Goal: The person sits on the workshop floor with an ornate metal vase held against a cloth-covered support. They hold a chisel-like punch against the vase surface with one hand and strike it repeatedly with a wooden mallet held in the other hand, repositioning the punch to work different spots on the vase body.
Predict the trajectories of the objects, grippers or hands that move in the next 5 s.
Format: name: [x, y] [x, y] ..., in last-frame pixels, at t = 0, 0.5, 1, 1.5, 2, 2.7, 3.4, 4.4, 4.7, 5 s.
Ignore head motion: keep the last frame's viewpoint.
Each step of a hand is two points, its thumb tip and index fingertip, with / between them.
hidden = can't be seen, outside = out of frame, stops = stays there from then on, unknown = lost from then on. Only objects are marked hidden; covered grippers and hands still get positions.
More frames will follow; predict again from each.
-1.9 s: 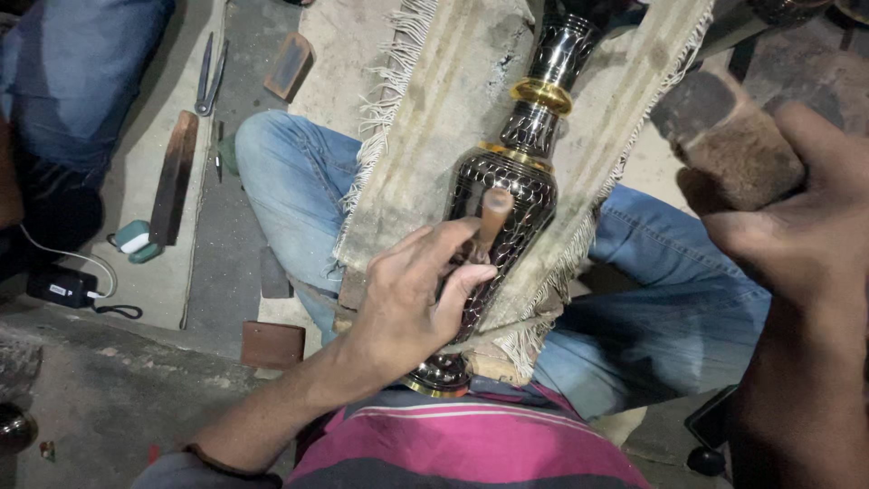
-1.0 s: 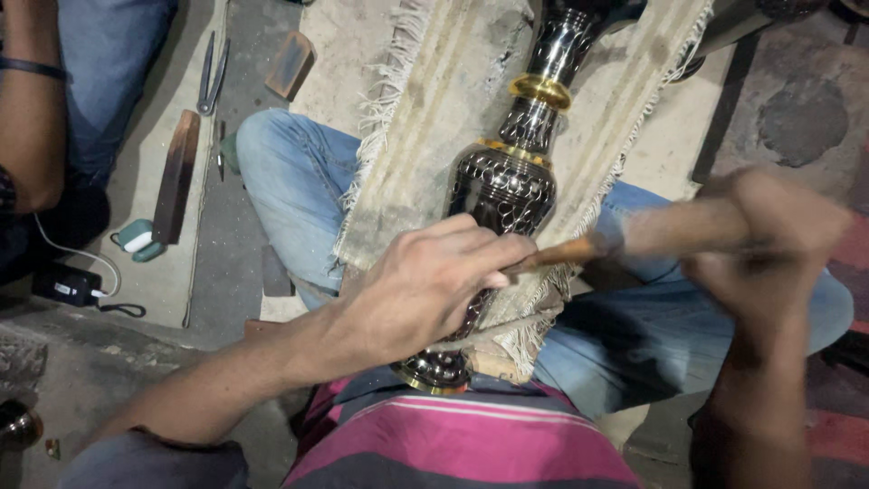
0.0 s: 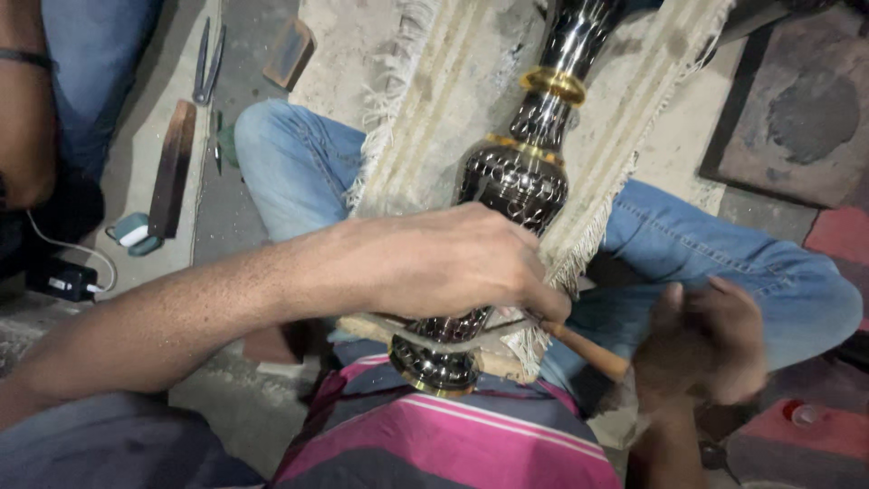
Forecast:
wooden block mallet: [706, 340] [740, 310] [647, 161] [804, 175] [609, 185] [680, 263] [753, 314] [813, 414] [752, 409] [729, 416]
punch with orange wooden handle: [581, 346] [508, 240] [541, 240] [508, 240] [512, 246] [571, 268] [537, 259] [601, 351] [587, 370] [572, 393]
left hand: [524, 319]/[559, 319] [487, 275]/[497, 238] [496, 281]/[511, 233] [476, 270]/[487, 234] [489, 277]/[500, 241] [492, 268]/[541, 253] [500, 297]/[524, 249] [512, 309]/[573, 312] [518, 324]/[562, 339] [510, 334]/[552, 350]
right hand: [671, 284]/[701, 298] [629, 296]/[685, 275] [641, 238]/[688, 179] [686, 215]/[739, 104] [690, 243]/[685, 176] [661, 248]/[695, 245] [661, 321]/[691, 308] [688, 341]/[734, 345] [689, 343]/[750, 350] [679, 360]/[729, 364]

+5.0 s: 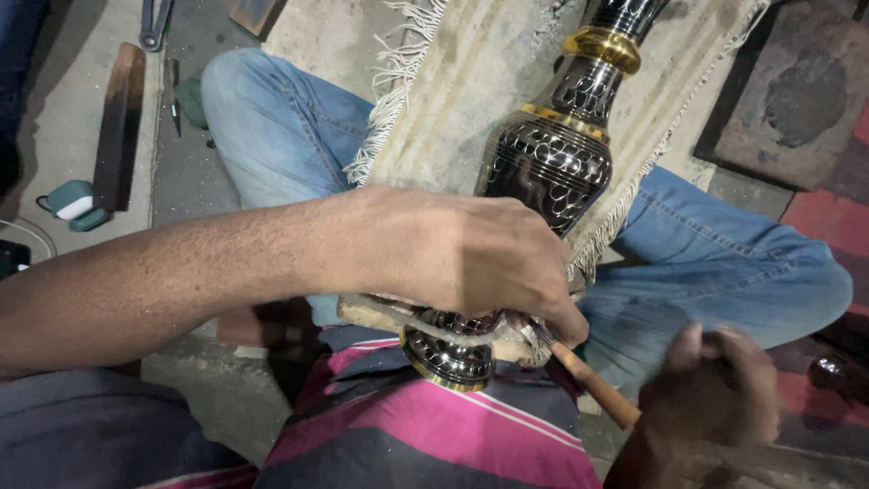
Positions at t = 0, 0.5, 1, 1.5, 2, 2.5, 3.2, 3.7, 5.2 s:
wooden block mallet: [713, 387] [732, 341] [753, 347] [726, 327] [716, 353] [733, 305] [653, 117] [652, 94] [726, 306]
punch with orange wooden handle: [587, 378] [610, 352] [609, 326] [610, 343] [606, 351] [475, 159] outside [464, 1] [594, 307]
left hand: [523, 319]/[564, 334] [531, 295]/[564, 308] [531, 295]/[573, 307] [531, 298]/[585, 309] [522, 297]/[578, 316] [472, 215]/[468, 176] [484, 45]/outside [490, 32]/outside [494, 304]/[566, 279]
right hand: [668, 335]/[715, 339] [678, 309]/[727, 307] [664, 309]/[715, 304] [680, 290]/[723, 289] [710, 291]/[736, 299] [631, 291]/[680, 283] [562, 203]/[597, 161] [559, 191]/[586, 132] [632, 287]/[662, 289]

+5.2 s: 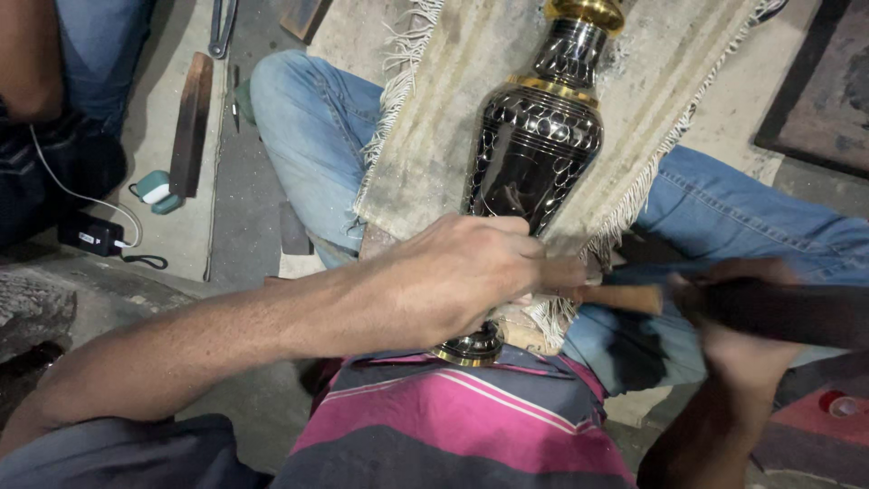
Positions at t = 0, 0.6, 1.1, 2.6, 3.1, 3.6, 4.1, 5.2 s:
wooden block mallet: [787, 312] [737, 295] [726, 328] [428, 199] [582, 172] [805, 294] [819, 351] [843, 166]
punch with orange wooden handle: [608, 295] [615, 308] [607, 328] [455, 258] [481, 239] [617, 313] [612, 332] [579, 252]
left hand: [504, 288]/[580, 266] [534, 296]/[591, 285] [526, 280]/[598, 286] [483, 274]/[462, 271] [502, 263]/[493, 233] [541, 284]/[611, 285] [545, 295]/[604, 301] [513, 277]/[539, 237]
right hand: [676, 288]/[710, 291] [682, 289]/[706, 290] [674, 295]/[713, 295] [595, 204]/[577, 115] [697, 210]/[681, 136] [691, 271]/[740, 261] [737, 275]/[770, 280] [697, 208]/[752, 157]

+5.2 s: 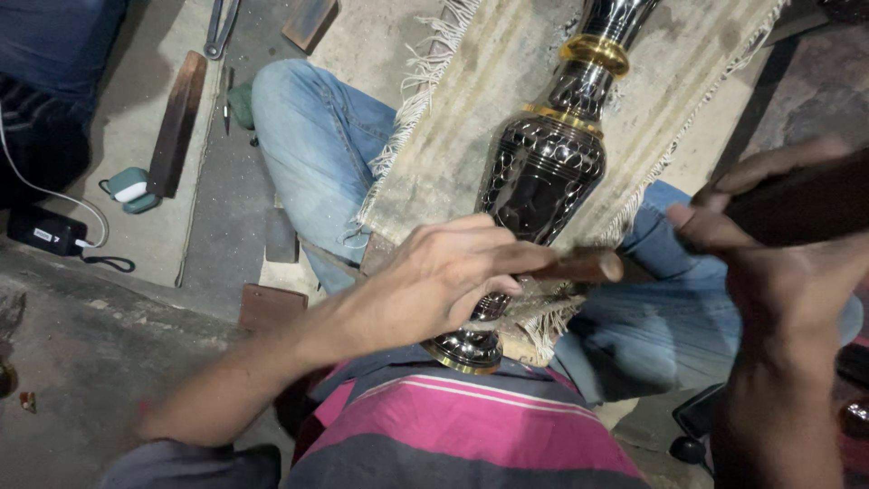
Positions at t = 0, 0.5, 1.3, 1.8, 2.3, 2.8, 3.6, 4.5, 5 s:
wooden block mallet: [794, 204] [509, 191] [629, 147] [601, 143] [601, 154] [600, 165] [686, 270] [760, 171] [787, 118]
punch with orange wooden handle: [573, 269] [459, 259] [478, 231] [460, 229] [462, 237] [489, 252] [576, 289] [528, 247] [523, 244]
left hand: [510, 291]/[537, 253] [482, 274]/[466, 257] [490, 273]/[478, 235] [486, 265]/[469, 228] [488, 271]/[467, 241] [492, 273]/[481, 240] [502, 305]/[561, 277] [496, 285]/[503, 265] [490, 279]/[504, 247]
right hand: [673, 233]/[721, 191] [646, 200]/[652, 129] [703, 193]/[691, 126] [677, 180]/[670, 112] unknown

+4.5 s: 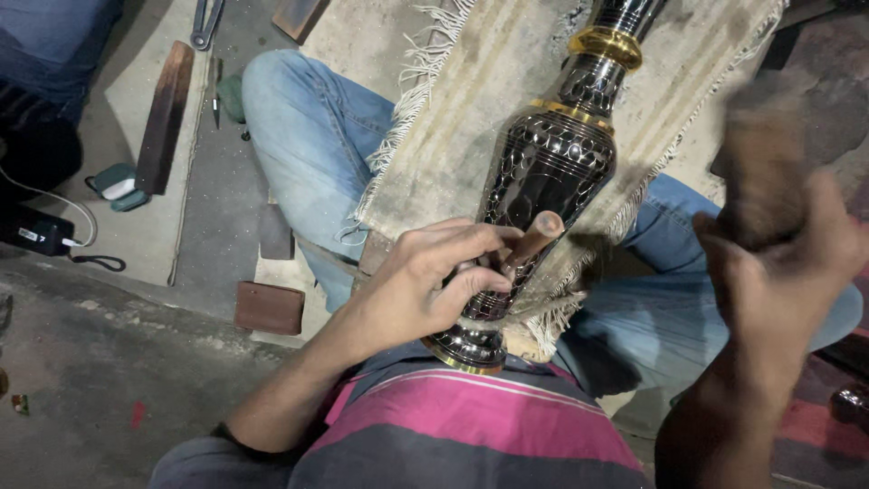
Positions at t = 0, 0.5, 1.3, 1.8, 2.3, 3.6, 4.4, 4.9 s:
wooden block mallet: [763, 163] [795, 110] [539, 201] [511, 143] [522, 177] [490, 105] [598, 137] [616, 170]
punch with orange wooden handle: [530, 243] [525, 240] [474, 232] [447, 228] [484, 248] [468, 233] [248, 205] [291, 252]
left hand: [498, 282]/[504, 262] [492, 276]/[506, 243] [476, 272]/[472, 271] [483, 268]/[465, 245] [488, 280]/[483, 259] [478, 273]/[479, 261] [293, 241]/[281, 228] [308, 266]/[298, 242]
right hand: [700, 233]/[749, 190] [705, 228]/[690, 153] [646, 215]/[604, 137] [641, 152]/[606, 76] [659, 207]/[646, 122] [609, 163]/[589, 73] [669, 196]/[645, 120] [662, 205]/[663, 149]

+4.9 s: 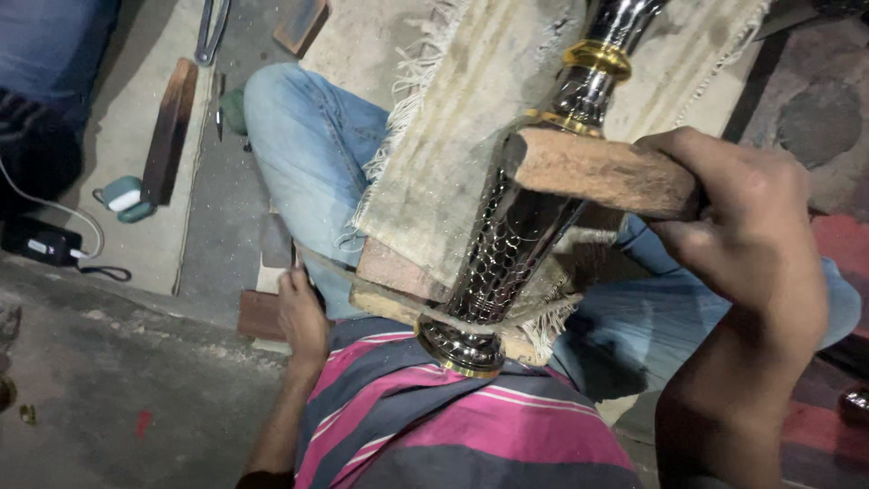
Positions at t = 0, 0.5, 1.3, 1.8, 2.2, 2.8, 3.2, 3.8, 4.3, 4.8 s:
wooden block mallet: [608, 174] [624, 184] [763, 183] [732, 207] [746, 284] [741, 341] [754, 301] [764, 262] [791, 175] [576, 154]
dark-handled punch: hidden [287, 287] [393, 210] [589, 241] [615, 267] [609, 310] [611, 286] [614, 273] [569, 230] [543, 228]
left hand: [309, 274]/[300, 250] [311, 264]/[303, 267] [414, 246]/[402, 209] [529, 258]/[581, 227] [532, 250]/[613, 248] [547, 269]/[619, 276] [527, 250]/[604, 252] [514, 249]/[602, 238] [516, 250]/[552, 216] [505, 254]/[526, 219]
right hand: [655, 208]/[653, 153] [651, 228]/[642, 171] [598, 221]/[659, 178] [592, 230]/[629, 202] [642, 247]/[701, 231] [681, 272]/[757, 276] [686, 268]/[750, 267] [699, 244]/[759, 224] [694, 218]/[728, 160] [674, 202]/[697, 147]

